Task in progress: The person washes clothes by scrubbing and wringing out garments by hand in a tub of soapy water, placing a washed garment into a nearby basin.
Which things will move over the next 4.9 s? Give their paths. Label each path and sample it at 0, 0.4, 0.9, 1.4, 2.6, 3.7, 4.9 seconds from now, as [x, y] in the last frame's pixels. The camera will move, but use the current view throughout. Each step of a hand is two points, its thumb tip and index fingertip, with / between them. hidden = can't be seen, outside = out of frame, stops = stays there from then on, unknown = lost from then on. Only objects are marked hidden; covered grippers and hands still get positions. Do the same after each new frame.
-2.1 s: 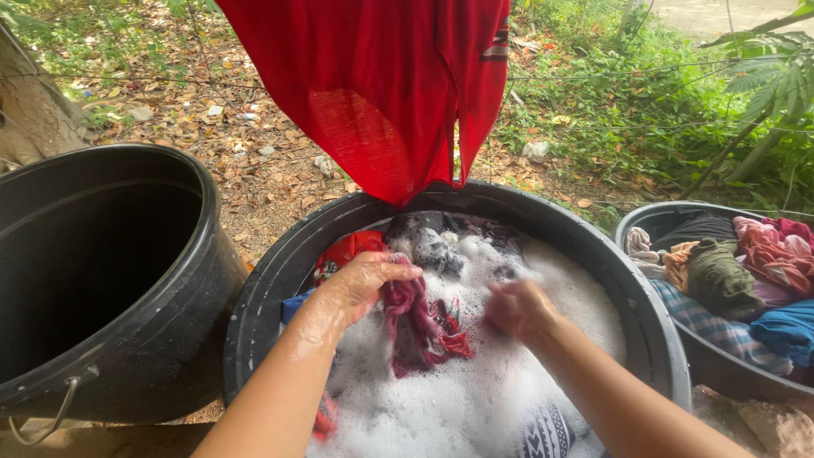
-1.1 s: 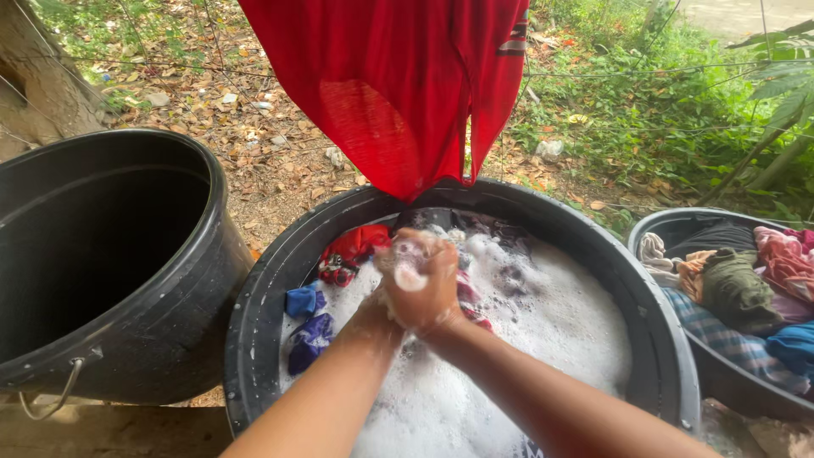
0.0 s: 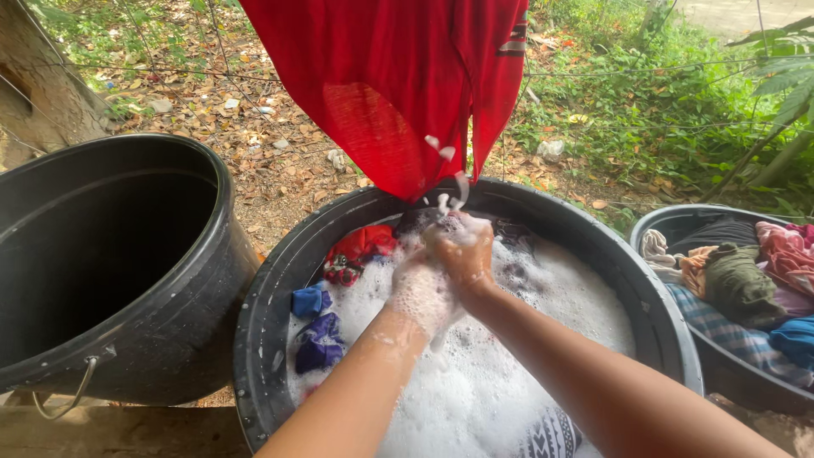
maroon garment: [445, 229] [438, 272] [429, 258] [415, 292] [375, 246] [448, 325] [470, 212]
left hand: [389, 299]/[393, 261] [433, 231]/[442, 244] [384, 183]/[416, 204] [401, 218]/[401, 246] [402, 233]/[427, 236] [475, 271]/[470, 283] [492, 199]/[479, 192]
right hand: [420, 228]/[434, 232] [455, 245]/[478, 245] [435, 309]/[424, 295] [450, 248]/[447, 251] [358, 252]/[365, 237] [461, 350]/[447, 316] [453, 236]/[442, 231]

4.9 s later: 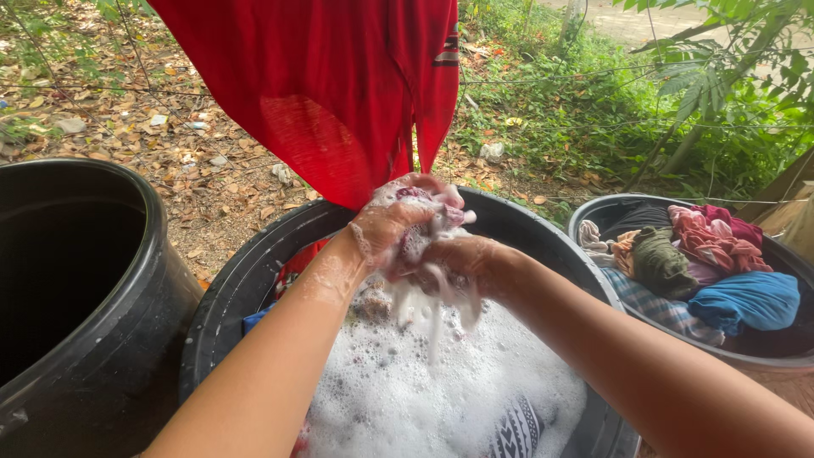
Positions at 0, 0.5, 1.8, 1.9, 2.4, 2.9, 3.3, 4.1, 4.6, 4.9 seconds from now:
maroon garment: [422, 219] [444, 251] [595, 241] stops
tan garment: hidden hidden hidden [390, 322] [387, 307] [406, 310] [392, 256] [447, 269] [402, 271] [416, 306]
bright pink garment: hidden hidden hidden [419, 339] [413, 335] [431, 307] stops
left hand: [441, 205]/[429, 199] [436, 212]/[427, 219] [356, 292]/[353, 305] [356, 289]/[356, 305] [398, 247]/[411, 256] [412, 320]/[393, 327] [382, 192]/[395, 209] [404, 239]/[428, 289] [361, 215]/[400, 225] [405, 282]/[422, 294]
right hand: [407, 245]/[395, 240] [439, 275]/[441, 228] [395, 342]/[363, 304] [364, 316]/[377, 297] [376, 233]/[381, 251] [423, 255]/[412, 250] [436, 233]/[433, 223] [448, 209]/[435, 222] [470, 259]/[454, 248] [451, 302]/[464, 305]

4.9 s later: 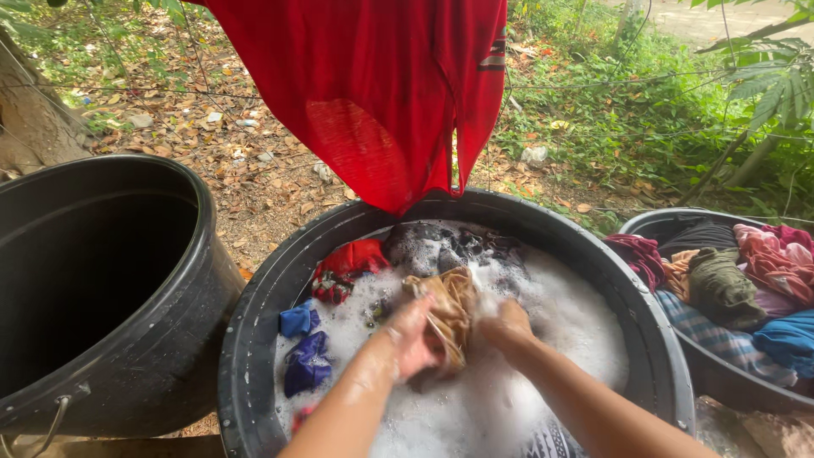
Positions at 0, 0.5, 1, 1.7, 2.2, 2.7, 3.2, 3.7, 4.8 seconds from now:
tan garment: [443, 314] [461, 344] [443, 329] [461, 275] [441, 313] [423, 268] [432, 321] [444, 320] [406, 309]
left hand: [433, 291]/[449, 303] [461, 240]/[434, 246] [438, 233]/[426, 246] [486, 254]/[493, 268] [433, 249]/[443, 264] [440, 263]/[456, 273] [425, 284]/[433, 284] [416, 303]/[422, 298] [409, 265]/[415, 257]
right hand: [479, 312]/[492, 316] [465, 254]/[441, 271] [442, 264]/[431, 259] [462, 253]/[455, 254] [425, 235]/[409, 246] [413, 225]/[408, 225] [438, 246]/[449, 244] [417, 370]/[409, 327] [424, 286]/[409, 268]

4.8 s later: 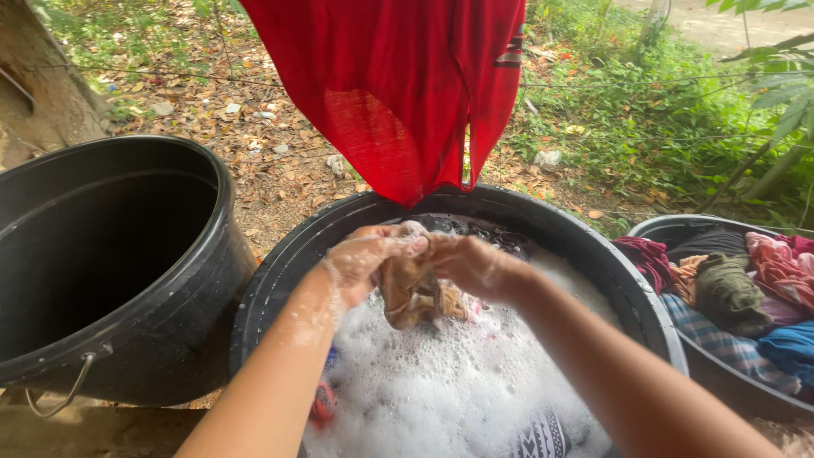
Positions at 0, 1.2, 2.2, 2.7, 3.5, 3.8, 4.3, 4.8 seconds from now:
tan garment: [417, 286] [414, 266] [454, 301] [414, 262] [415, 275] [405, 308] [410, 264] [404, 275]
left hand: [422, 243]/[428, 236] [430, 240]/[439, 246] [407, 251]/[430, 262] [360, 250]/[386, 249] [394, 224]/[398, 221] [378, 262]/[398, 271] [360, 222]/[374, 234] [419, 245]/[448, 256]
right hand: [435, 266]/[421, 249] [388, 268]/[394, 242] [465, 253]/[465, 251] [396, 274]/[404, 248] [433, 273]/[428, 263] [419, 265]/[411, 265] [405, 274]/[406, 259] [433, 270]/[449, 261]

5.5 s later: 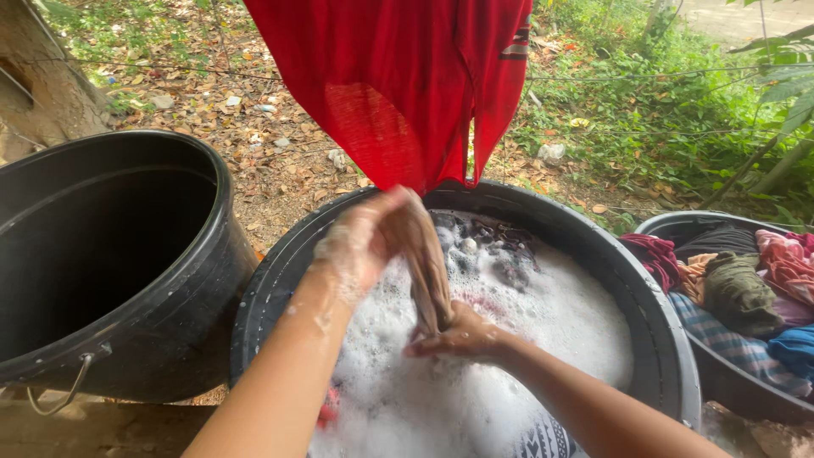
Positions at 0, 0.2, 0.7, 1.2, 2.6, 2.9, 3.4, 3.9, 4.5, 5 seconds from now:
tan garment: [426, 265] [416, 260] [405, 255] [423, 268] [419, 260] [394, 276] [421, 317] [398, 246] [390, 265] [401, 279]
left hand: [398, 193]/[405, 199] [372, 207]/[392, 217] [427, 230]/[441, 243] [374, 170]/[423, 204] [440, 255]/[455, 261] [413, 249]/[427, 257] [364, 242]/[388, 250] [358, 183]/[365, 178] [377, 250]/[410, 247] [356, 223]/[367, 215]
right hand: [407, 340]/[413, 320] [402, 286]/[407, 241] [392, 260]/[390, 259] [455, 236]/[425, 269] [381, 267]/[384, 232] [374, 277]/[377, 248] [473, 275]/[467, 280] [413, 306]/[412, 282] [368, 268]/[367, 271] [450, 193]/[406, 222]

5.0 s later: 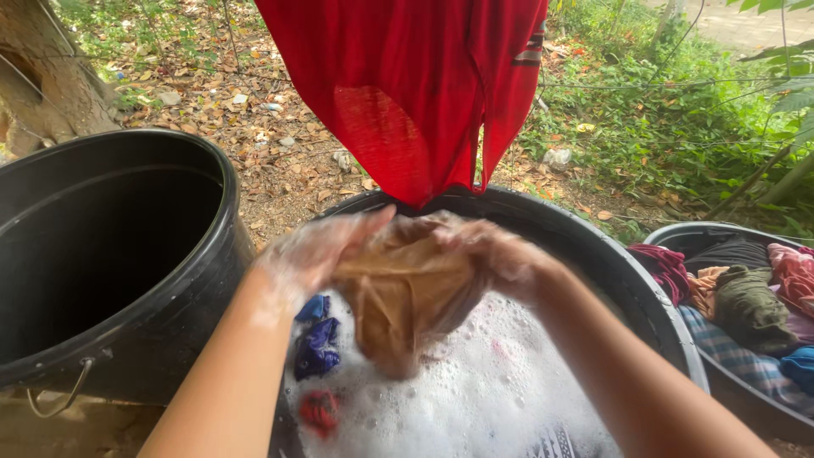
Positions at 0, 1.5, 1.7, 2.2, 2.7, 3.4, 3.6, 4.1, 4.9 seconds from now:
tan garment: [407, 290] [414, 283] [401, 325] [419, 321] [413, 257] [430, 305] [423, 324] [414, 286] [426, 294]
left hand: [362, 232]/[373, 223] [384, 236]/[402, 236] [389, 275]/[409, 290] [418, 253]/[426, 261] [430, 251]/[443, 255] [412, 240]/[426, 243] [404, 274]/[415, 280] [375, 240]/[397, 249] [424, 230]/[432, 233]
right hand: [459, 205]/[412, 231] [447, 272]/[450, 273] [491, 291]/[483, 289] [393, 290]/[389, 253] [402, 244]/[429, 237] [500, 283]/[484, 286] [468, 251]/[452, 260] [415, 272]/[406, 262] [452, 246]/[441, 265]

